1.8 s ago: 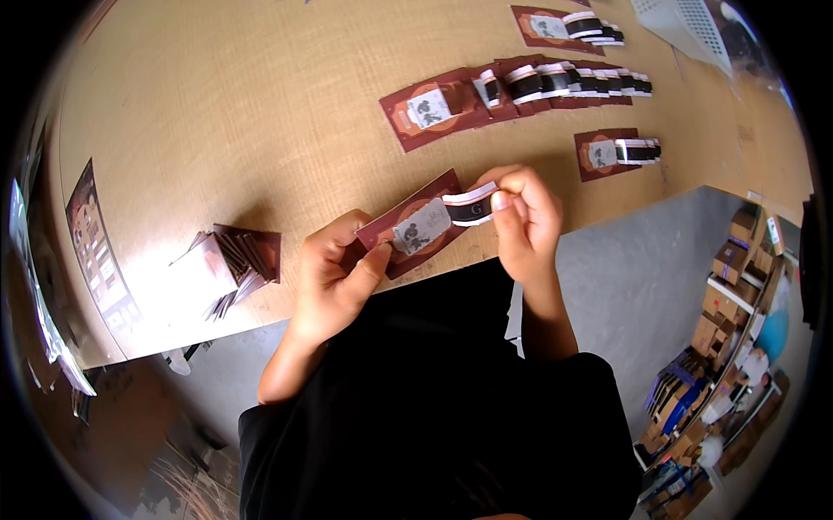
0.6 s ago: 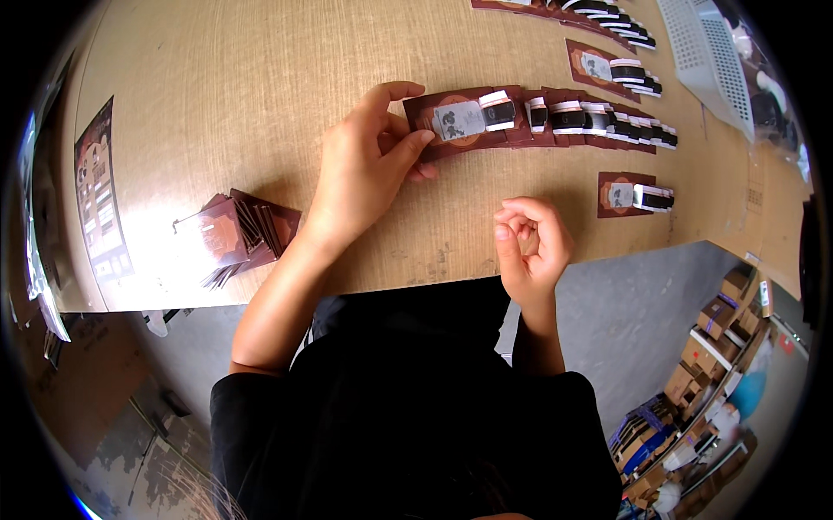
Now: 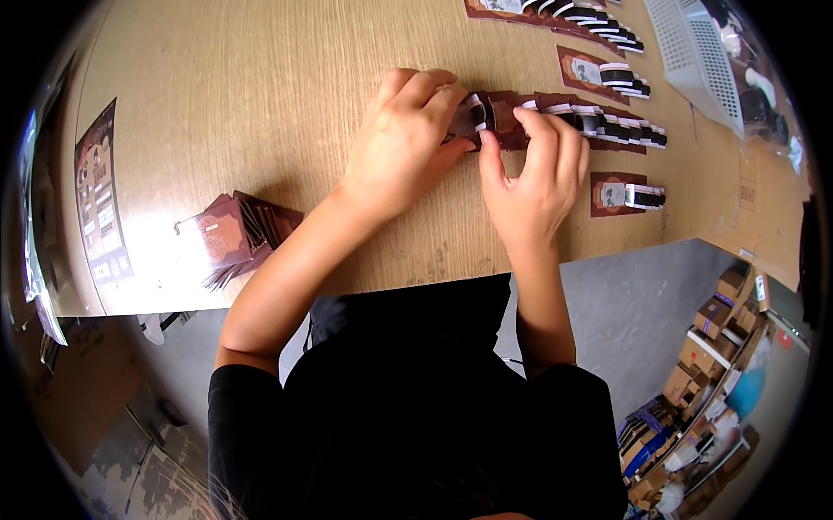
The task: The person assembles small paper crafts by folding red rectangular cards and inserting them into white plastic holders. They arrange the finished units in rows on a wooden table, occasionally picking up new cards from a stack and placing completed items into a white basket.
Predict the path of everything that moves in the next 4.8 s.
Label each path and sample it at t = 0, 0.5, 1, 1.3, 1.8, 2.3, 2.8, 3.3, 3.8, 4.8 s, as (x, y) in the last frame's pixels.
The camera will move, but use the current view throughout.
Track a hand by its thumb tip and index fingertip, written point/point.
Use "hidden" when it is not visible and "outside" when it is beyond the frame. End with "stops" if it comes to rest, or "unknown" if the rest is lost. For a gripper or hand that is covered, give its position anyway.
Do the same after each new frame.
red card with black-and-white pull strip: (212, 240) (212, 240) (212, 240) (212, 240) (226, 236) (218, 238) (393, 231) (448, 218) (442, 235) (456, 210)
left hand: (460, 139)/(464, 91) (459, 142)/(484, 106) (451, 142)/(472, 94) (303, 241)/(296, 202) (239, 274)/(206, 208) (230, 266)/(193, 213) (390, 269)/(357, 178) (424, 255)/(436, 239) (436, 273)/(439, 261) (437, 259)/(439, 244)
right hand: (494, 132)/(520, 109) (532, 122)/(556, 96) (548, 137)/(554, 124) (523, 167)/(526, 157) (509, 179)/(508, 175) (505, 180)/(500, 176) (439, 204)/(439, 147) (452, 213)/(477, 184) (457, 237)/(467, 209) (475, 228)/(479, 238)

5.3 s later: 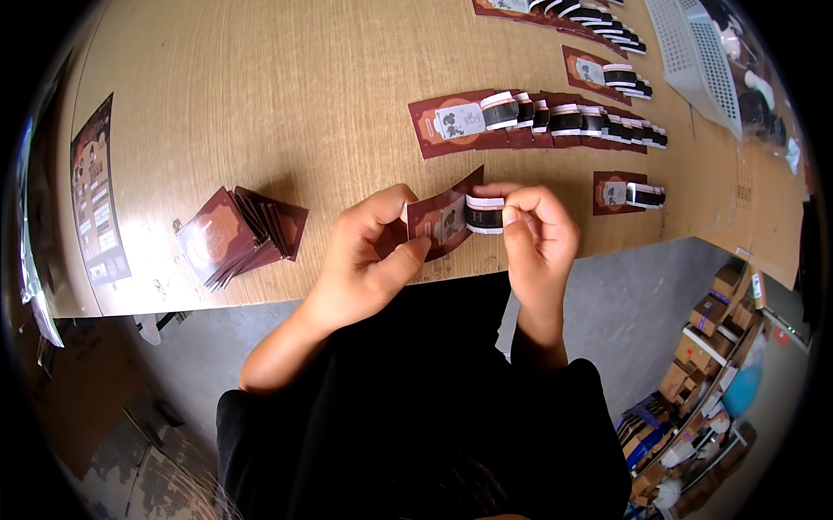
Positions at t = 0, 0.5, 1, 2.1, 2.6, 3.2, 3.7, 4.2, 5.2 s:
red card with black-and-white pull strip: (448, 218) (446, 213) (448, 214) (490, 1) (492, 1) (498, 1) outside stops
left hand: (424, 241)/(424, 234) (418, 235)/(408, 231) (417, 235)/(407, 232) (395, 229)/(402, 192) (398, 229)/(405, 200) (402, 231)/(409, 205) (402, 243)/(408, 218) (255, 282)/(189, 192) (258, 282)/(200, 210)
right hand: (502, 208)/(501, 216) (514, 207)/(517, 207) (498, 204)/(515, 179) outside outside (534, 11)/outside (544, 2)/outside (556, 166)/(563, 144) (434, 212)/(434, 162)

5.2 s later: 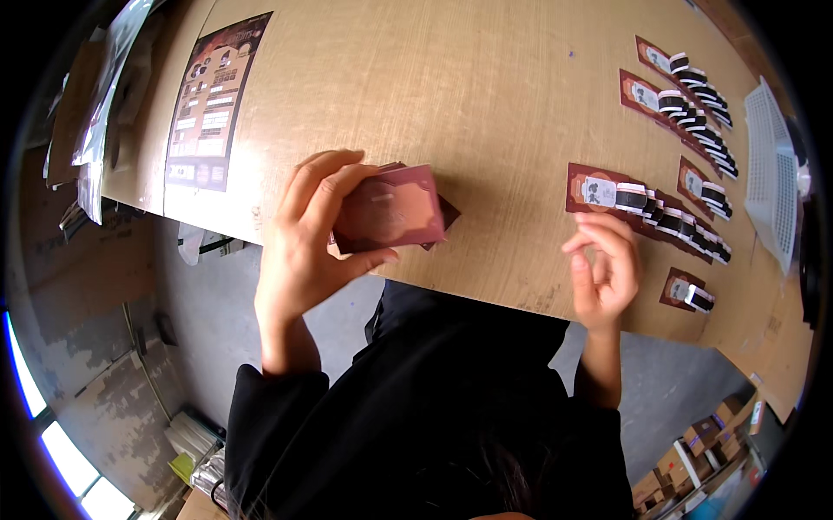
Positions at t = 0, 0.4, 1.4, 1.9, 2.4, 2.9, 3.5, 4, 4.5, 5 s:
red card with black-and-white pull strip: (388, 209) (554, 252) (567, 237) (551, 227) (529, 226) (557, 216) (629, 84) stops
left hand: (392, 255)/(378, 168) (537, 311)/(534, 193) (540, 269)/(552, 258) (522, 241)/(524, 240) (493, 220)/(493, 220) (495, 227)/(493, 192) (495, 246)/(507, 230) (497, 247)/(508, 236) (389, 272)/(370, 209) (343, 240)/(341, 167)
right hand: (570, 255)/(583, 218) (581, 254)/(608, 209) (561, 251)/(577, 239) (576, 239)/(582, 240) (595, 241)/(591, 239) (611, 233)/(619, 217) (667, 86)/(663, 78) (667, 86)/(669, 82) (766, 200)/(772, 187) (733, 278)/(738, 269)

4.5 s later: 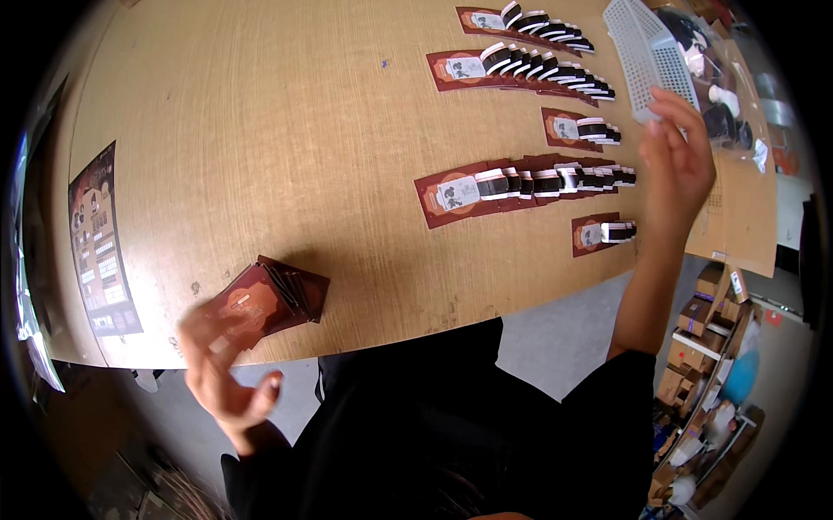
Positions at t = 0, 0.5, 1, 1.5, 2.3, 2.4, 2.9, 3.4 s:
red card with orange ornate label: (245, 307) (248, 302) (250, 301) (251, 302) (408, 298) (416, 282) (419, 272) (408, 271)
left hand: (282, 372)/(245, 322) (252, 338)/(218, 280) (260, 340)/(217, 287) (264, 336)/(217, 286) (410, 335)/(361, 279) (423, 336)/(370, 258) (397, 298)/(397, 289) (403, 305)/(401, 297)
right hand: (651, 117)/(654, 100) (642, 207)/(645, 196) (587, 208)/(586, 196) (577, 209)/(575, 194) (430, 271)/(422, 264) (441, 257)/(438, 255) (439, 248)/(447, 236) (403, 288)/(421, 251)

